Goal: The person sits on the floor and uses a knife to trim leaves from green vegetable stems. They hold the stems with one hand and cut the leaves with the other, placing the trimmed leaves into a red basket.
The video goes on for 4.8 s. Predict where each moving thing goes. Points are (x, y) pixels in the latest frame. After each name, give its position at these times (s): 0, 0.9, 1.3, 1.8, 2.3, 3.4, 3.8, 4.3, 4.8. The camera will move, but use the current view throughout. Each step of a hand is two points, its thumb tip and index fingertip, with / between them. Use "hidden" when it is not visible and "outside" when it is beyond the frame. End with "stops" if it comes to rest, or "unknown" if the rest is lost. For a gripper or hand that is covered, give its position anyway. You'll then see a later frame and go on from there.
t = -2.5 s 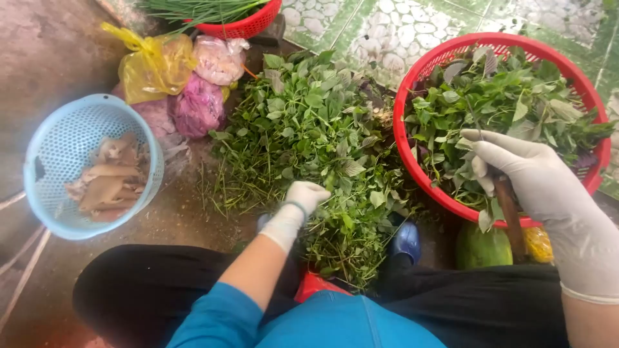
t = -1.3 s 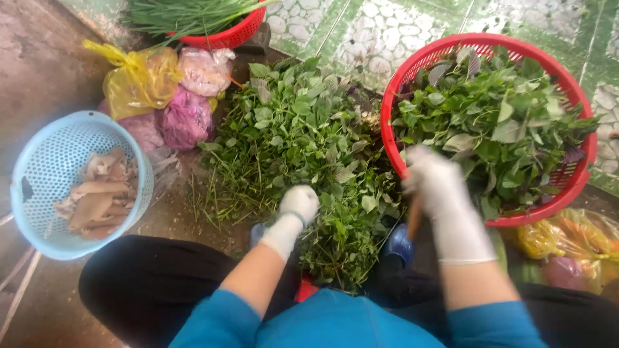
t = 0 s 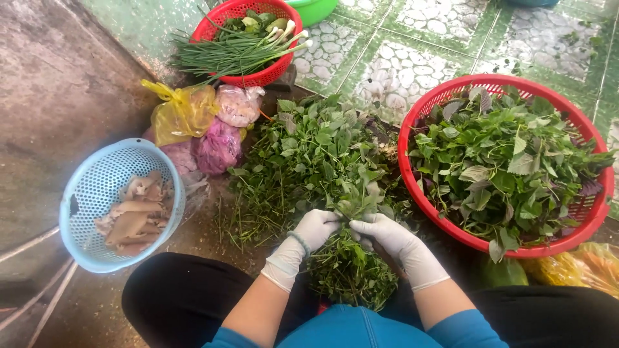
knife with wooden handle: (373, 242) (454, 196) (420, 209) (488, 164) (422, 243) (380, 231) (385, 217) (394, 222) (386, 241)
leafy green herb sprig: (356, 206) (462, 139) (424, 161) (528, 114) hidden hidden hidden hidden hidden
long leafy herb stems: hidden hidden hidden hidden (376, 220) (377, 196) (361, 186) (359, 200) (368, 207)
left hand: (343, 225)/(347, 217) (377, 188)/(370, 184) (403, 204)/(396, 210) (338, 231)/(337, 223) (369, 232)/(357, 220) (355, 209)/(354, 191) (342, 206)/(338, 201) (353, 218)/(349, 216) (352, 231)/(349, 223)
right hand: (345, 219)/(353, 237) (447, 149)/(440, 164) (407, 185)/(404, 199) (491, 123)/(486, 138) (414, 202)/(415, 205) (368, 205)/(372, 200) (375, 198)/(377, 197) (388, 191)/(396, 196) (367, 220)/(365, 235)

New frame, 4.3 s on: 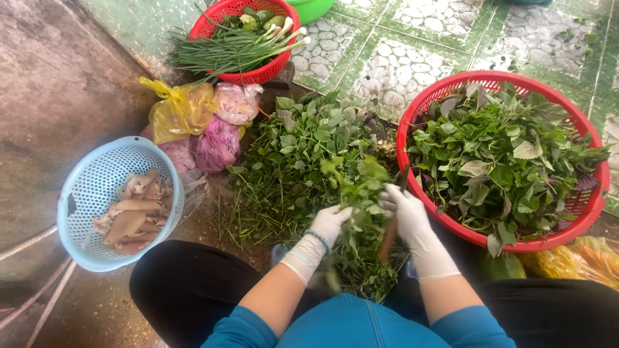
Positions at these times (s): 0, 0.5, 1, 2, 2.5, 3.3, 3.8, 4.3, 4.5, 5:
knife with wooden handle: (395, 215) (388, 233) (424, 208) (370, 227) (467, 156) (386, 218) (550, 181) (461, 210) (431, 241) (398, 249)
long leafy herb stems: (360, 193) (369, 200) (360, 221) (364, 197) (355, 191) (361, 177) hidden hidden hidden hidden
bright green herb sprig: hidden hidden hidden hidden hidden hidden hidden (352, 202) (336, 181) (375, 205)
left hand: (354, 212)/(350, 209) (354, 223)/(351, 216) (354, 200)/(359, 203) (332, 180)/(338, 184) (341, 178)/(348, 180) (362, 186)/(366, 187) (308, 221)/(300, 204) (337, 217)/(331, 215) (331, 201)/(323, 196) (355, 219)/(354, 211)
right hand: (389, 184)/(397, 189) (369, 213)/(367, 227) (431, 153)/(426, 163) (363, 194)/(352, 204) (489, 101)/(463, 118) (367, 200)/(363, 205) (546, 132)/(559, 120) (445, 183)/(452, 175) (399, 189)/(395, 190) (363, 213)/(365, 231)

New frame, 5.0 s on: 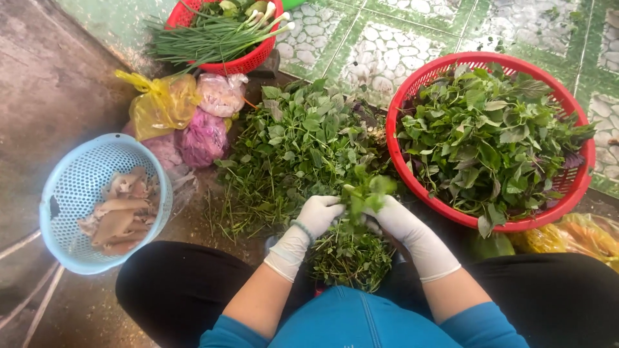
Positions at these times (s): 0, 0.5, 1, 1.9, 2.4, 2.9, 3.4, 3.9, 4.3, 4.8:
knife with wooden handle: (389, 237) (408, 190) (391, 205) (384, 218) (380, 216) (365, 196) (529, 114) (385, 197) (401, 193) (365, 198)
bright green herb sprig: (366, 193) (410, 147) (381, 165) (341, 184) (356, 201) (346, 191) (510, 72) hidden hidden hidden
broad-leaved herb sprig: hidden hidden hidden hidden hidden hidden hidden hidden (366, 189) (348, 202)
left hand: (346, 209)/(344, 201) (333, 189)/(330, 189) (350, 204)/(355, 199) (336, 186)/(336, 177) (349, 203)/(347, 198) (353, 201)/(347, 195) (311, 221)/(314, 214) (346, 254)/(343, 252) (316, 191)/(318, 188) (348, 203)/(343, 191)
right hand: (353, 203)/(355, 221) (391, 154)/(381, 158) (369, 167)/(361, 173) (355, 199)/(359, 193) (370, 191)/(369, 184) (353, 199)/(356, 201) (512, 87)/(525, 59) (359, 198)/(392, 169) (356, 186)/(358, 177) (329, 204)/(335, 197)

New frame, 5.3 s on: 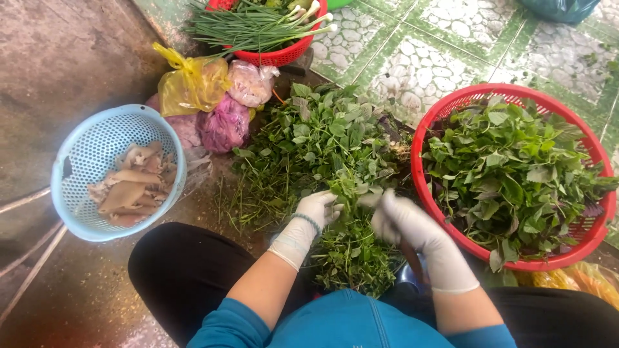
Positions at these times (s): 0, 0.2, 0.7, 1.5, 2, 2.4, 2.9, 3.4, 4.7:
knife with wooden handle: (402, 242) (390, 242) (387, 242) (452, 193) (420, 207) (419, 212) (436, 217) (474, 209) (489, 191)
broad-leaved herb sprig: (352, 191) (363, 184) (375, 190) (455, 141) (412, 161) (402, 164) (417, 153) hidden hidden
left hand: (337, 195)/(333, 192) (349, 199)/(347, 196) (359, 207)/(359, 210) (381, 182)/(372, 160) (396, 182)/(395, 179) (376, 184)/(376, 177) (388, 214)/(392, 214) (351, 172)/(353, 172) (343, 187)/(347, 170)
right hand: (378, 180)/(366, 219) (371, 199)/(369, 240) (363, 205)/(360, 210) (448, 141)/(434, 175) (414, 168)/(387, 179) (396, 173)/(390, 188) (404, 161)/(405, 186) (485, 161)/(473, 173) (503, 147)/(486, 157)

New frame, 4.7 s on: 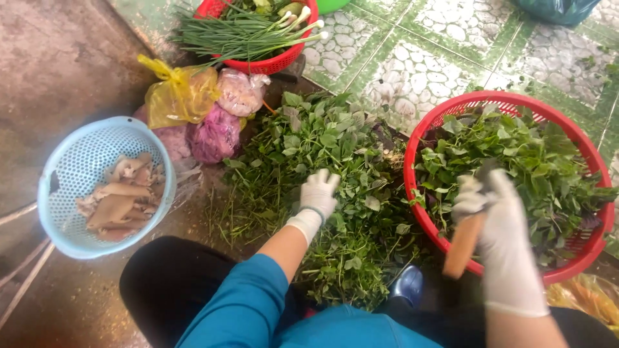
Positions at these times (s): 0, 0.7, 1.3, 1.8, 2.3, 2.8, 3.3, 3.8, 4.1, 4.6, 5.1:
knife with wooden handle: (475, 213) (402, 236) (397, 250) (454, 239) (435, 223) (385, 254) (405, 242) (402, 246) (405, 253) (414, 252) (422, 252)
thin leafy herb stems: hidden (355, 194) (374, 193) (409, 209) (367, 193) (375, 194) (387, 210) (386, 218) (385, 222) (389, 220) (409, 224)
left hand: (331, 201)/(334, 184) (351, 188)/(344, 176) (363, 180)/(361, 173) (412, 195)/(407, 186) (354, 176)/(357, 176) (389, 212)/(379, 205) (380, 185)/(381, 192) (381, 216)/(382, 212) (380, 226)/(379, 220) (367, 210)/(367, 207) (398, 234)/(395, 226)
right hand: (489, 167)/(472, 177) (399, 187)/(384, 196) (383, 225)/(379, 208) (427, 205)/(436, 195) (408, 223)/(424, 198) (371, 216)/(373, 215) (397, 211)/(403, 210) (384, 220)/(388, 217) (384, 223)/(388, 219) (401, 217)/(403, 217) (407, 214)/(412, 218)

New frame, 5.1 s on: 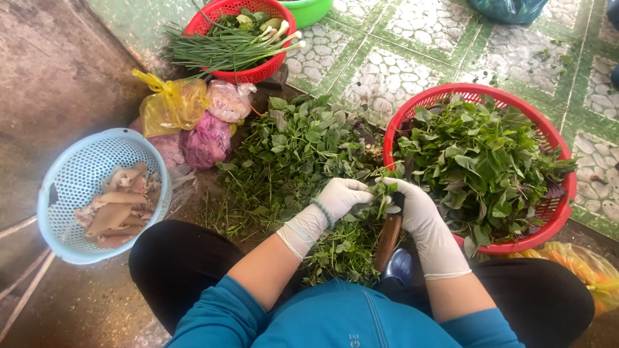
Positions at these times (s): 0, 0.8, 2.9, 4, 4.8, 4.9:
knife with wooden handle: (397, 213) (543, 175) hidden (506, 182) (498, 158) (494, 167)
thin leafy herb stems: (383, 189) (356, 179) hidden hidden hidden hidden
bunch of leafy herb stems: hidden hidden hidden (313, 158) (337, 161) (337, 176)
left hand: (374, 199)/(372, 193) (344, 166)/(354, 159) (268, 204)/(265, 202) (291, 167)/(289, 163) (311, 183)/(300, 172) (295, 187)/(293, 190)
right hand: (380, 180)/(385, 184) (535, 134)/(541, 127) unknown

